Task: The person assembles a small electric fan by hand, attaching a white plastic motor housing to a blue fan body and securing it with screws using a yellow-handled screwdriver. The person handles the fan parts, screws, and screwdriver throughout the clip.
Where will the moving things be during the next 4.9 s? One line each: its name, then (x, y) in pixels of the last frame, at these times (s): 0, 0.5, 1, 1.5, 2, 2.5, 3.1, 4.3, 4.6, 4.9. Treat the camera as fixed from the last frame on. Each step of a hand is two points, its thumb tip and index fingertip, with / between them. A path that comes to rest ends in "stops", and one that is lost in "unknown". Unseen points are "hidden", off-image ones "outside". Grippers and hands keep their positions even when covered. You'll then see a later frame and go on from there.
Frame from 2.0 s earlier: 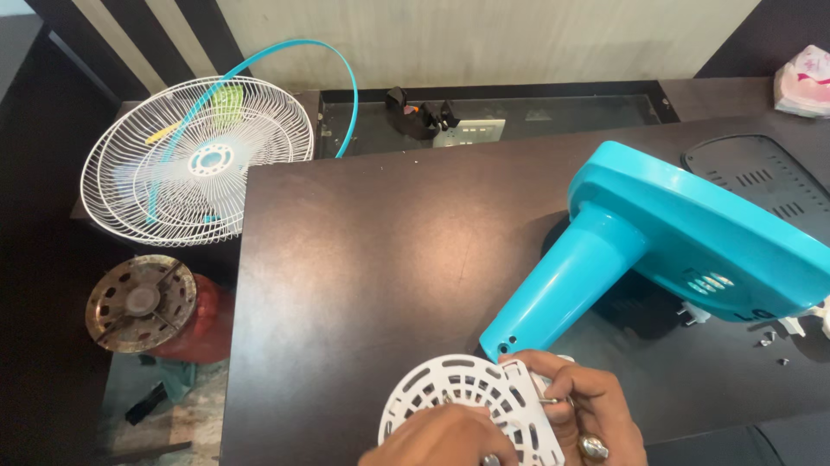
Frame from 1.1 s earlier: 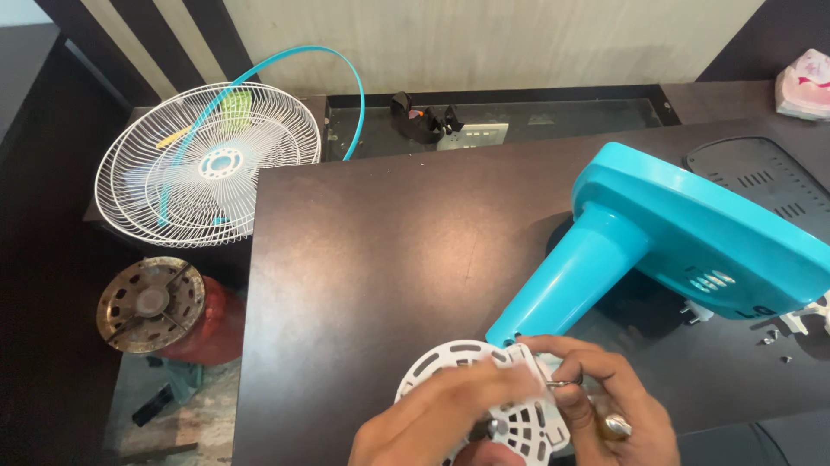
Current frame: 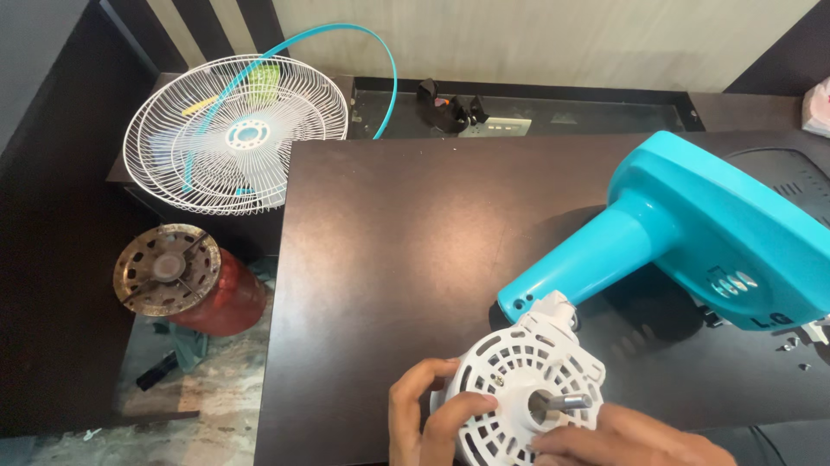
white plastic motor housing: (525, 392) (536, 397) (523, 397) (524, 398) (524, 398) (532, 399) (529, 399) (531, 401) (536, 402) (541, 400)
yellow-handled screwdriver: hidden hidden hidden hidden hidden (604, 462) outside (590, 462) (593, 443) (595, 433)
left hand: (507, 419)/(486, 393) (522, 425)/(496, 407) outside/(489, 447) (464, 454)/(466, 430) (434, 442)/(446, 419) (461, 438)/outside (462, 429)/outside (466, 415)/(454, 443) (465, 411)/(454, 437) (474, 411)/(461, 432)
right hand: (556, 461)/(547, 434) outside/(560, 437) outside outside outside outside outside outside/(612, 441) (613, 464)/(568, 407) (633, 449)/(591, 412)

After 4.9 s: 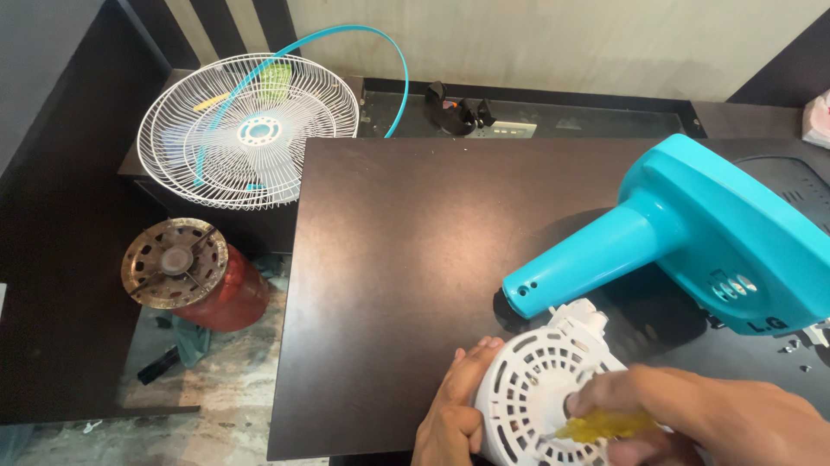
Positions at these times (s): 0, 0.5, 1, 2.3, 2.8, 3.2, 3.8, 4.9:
yellow-handled screwdriver: (597, 427) (594, 448) (611, 413) (723, 420) (617, 451) (604, 433) (603, 431) (596, 421)
left hand: (480, 402)/(467, 423) (474, 400)/(461, 431) (479, 398)/(464, 423) (521, 407)/(531, 401) (504, 414)/(527, 401) (499, 433)/(519, 414) (526, 438)/(565, 391) (540, 452)/(550, 411)
right hand: (634, 444)/(594, 406) (631, 451)/(614, 432) (646, 430)/(614, 367) (768, 397)/(753, 362) (587, 439)/(584, 395) (563, 461)/(553, 420) (565, 455)/(554, 418) (557, 450)/(551, 410)

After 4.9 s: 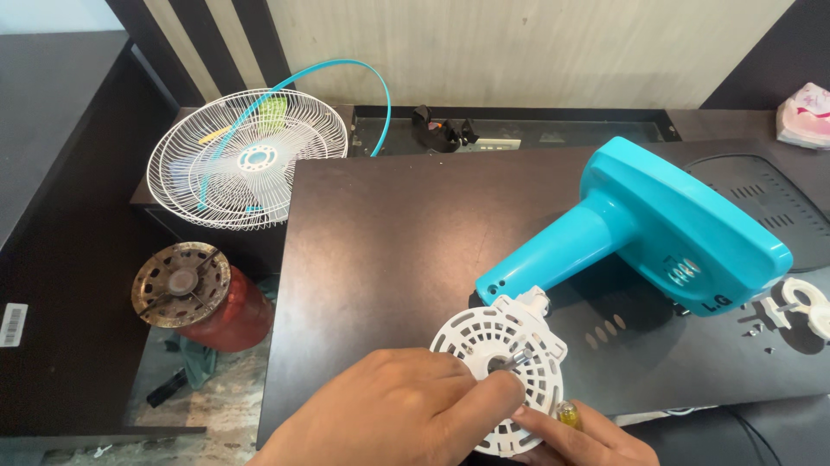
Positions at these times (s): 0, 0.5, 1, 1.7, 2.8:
left hand: (482, 428)/(491, 391) (479, 432)/(482, 400) (479, 428)/(483, 400) (474, 440)/(465, 418) (447, 416)/(465, 393)

